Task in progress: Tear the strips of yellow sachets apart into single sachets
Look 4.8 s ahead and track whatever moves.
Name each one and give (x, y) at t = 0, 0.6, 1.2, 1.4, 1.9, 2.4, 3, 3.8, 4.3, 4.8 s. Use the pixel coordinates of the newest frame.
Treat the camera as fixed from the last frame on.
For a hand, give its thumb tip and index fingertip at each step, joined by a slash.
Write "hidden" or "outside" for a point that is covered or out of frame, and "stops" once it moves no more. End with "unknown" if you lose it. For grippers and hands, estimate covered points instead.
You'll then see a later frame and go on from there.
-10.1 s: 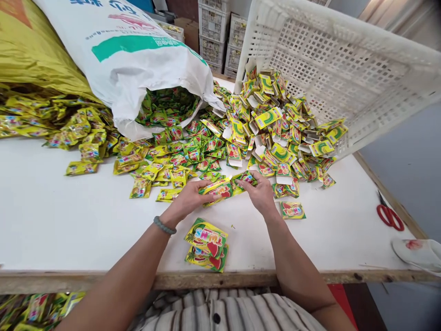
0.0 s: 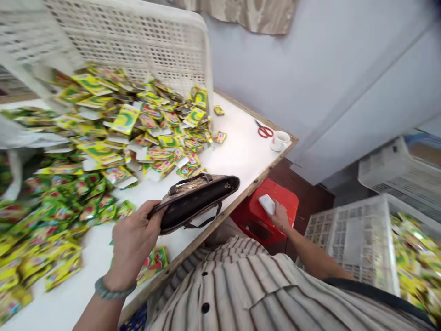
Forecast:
white power bank: (269, 206) (266, 212) (260, 224) stops
brown checkered handbag: (196, 202) (197, 210) (193, 211) (187, 215) (181, 204) (195, 203) (198, 212) (197, 207) (188, 213) (177, 219)
left hand: (159, 206)/(162, 205) (165, 212)/(167, 200) (170, 212)/(171, 200) (170, 208)/(171, 198) (181, 200)/(167, 187) (179, 202)/(178, 193) (172, 197)/(174, 194) (167, 193)/(170, 191) (167, 193)/(171, 192) (158, 191)/(162, 192)
right hand: (269, 212)/(271, 200) (231, 193)/(232, 189) (230, 186)/(231, 190) (216, 193)/(219, 198) (197, 203)/(196, 191) (216, 209)/(221, 208) (217, 212)/(216, 218) (185, 207)/(184, 208) (188, 203)/(188, 204) (195, 177)/(201, 172)

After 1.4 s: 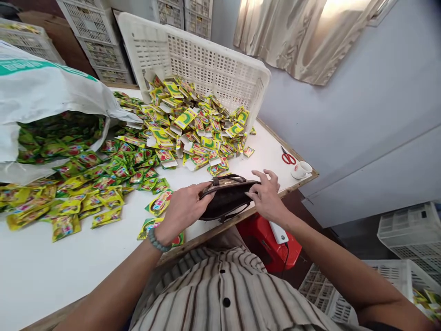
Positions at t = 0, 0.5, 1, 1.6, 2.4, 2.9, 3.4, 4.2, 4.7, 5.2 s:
brown checkered handbag: (227, 200) (229, 188) (236, 192) (238, 199) (234, 197) stops
black smartphone: hidden hidden hidden hidden hidden hidden (239, 171) (197, 198) (187, 235) (150, 211)
left hand: (211, 192)/(210, 186) (222, 188)/(211, 176) (218, 190)/(217, 183) (216, 183)/(214, 183) (213, 180)/(212, 179) (214, 178)/(214, 180) (212, 174)/(209, 178) (178, 185)/(212, 186) (169, 185)/(204, 204) (124, 201)/(188, 188)
right hand: (246, 193)/(247, 199) (233, 195)/(233, 185) (243, 206)/(246, 208) (244, 209)/(241, 214) (215, 198)/(212, 199) (222, 194)/(221, 195) (249, 170)/(252, 168) (228, 226)/(219, 229) (207, 246)/(198, 192) (171, 248)/(193, 185)

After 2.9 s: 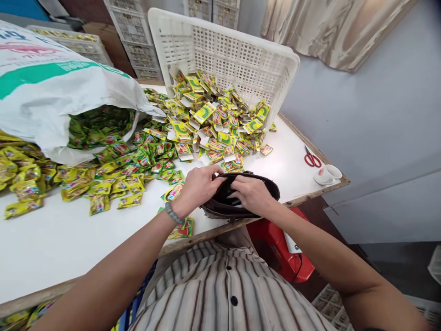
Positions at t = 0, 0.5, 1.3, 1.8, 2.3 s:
black smartphone: hidden (251, 170) (203, 196) (190, 232) (156, 204)
left hand: (225, 176)/(224, 177) (222, 171)/(220, 174) (186, 180)/(220, 185) (177, 179)/(211, 202) (134, 192)/(195, 184)
right hand: (232, 192)/(231, 194) (262, 171)/(265, 169) (234, 228)/(222, 231) (209, 246)/(204, 190) (173, 243)/(199, 182)

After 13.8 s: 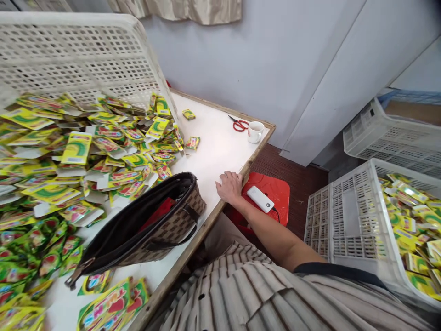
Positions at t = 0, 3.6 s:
brown checkered handbag: (145, 223) (169, 215)
right hand: (217, 182)/(221, 179) (127, 284)/(128, 252)

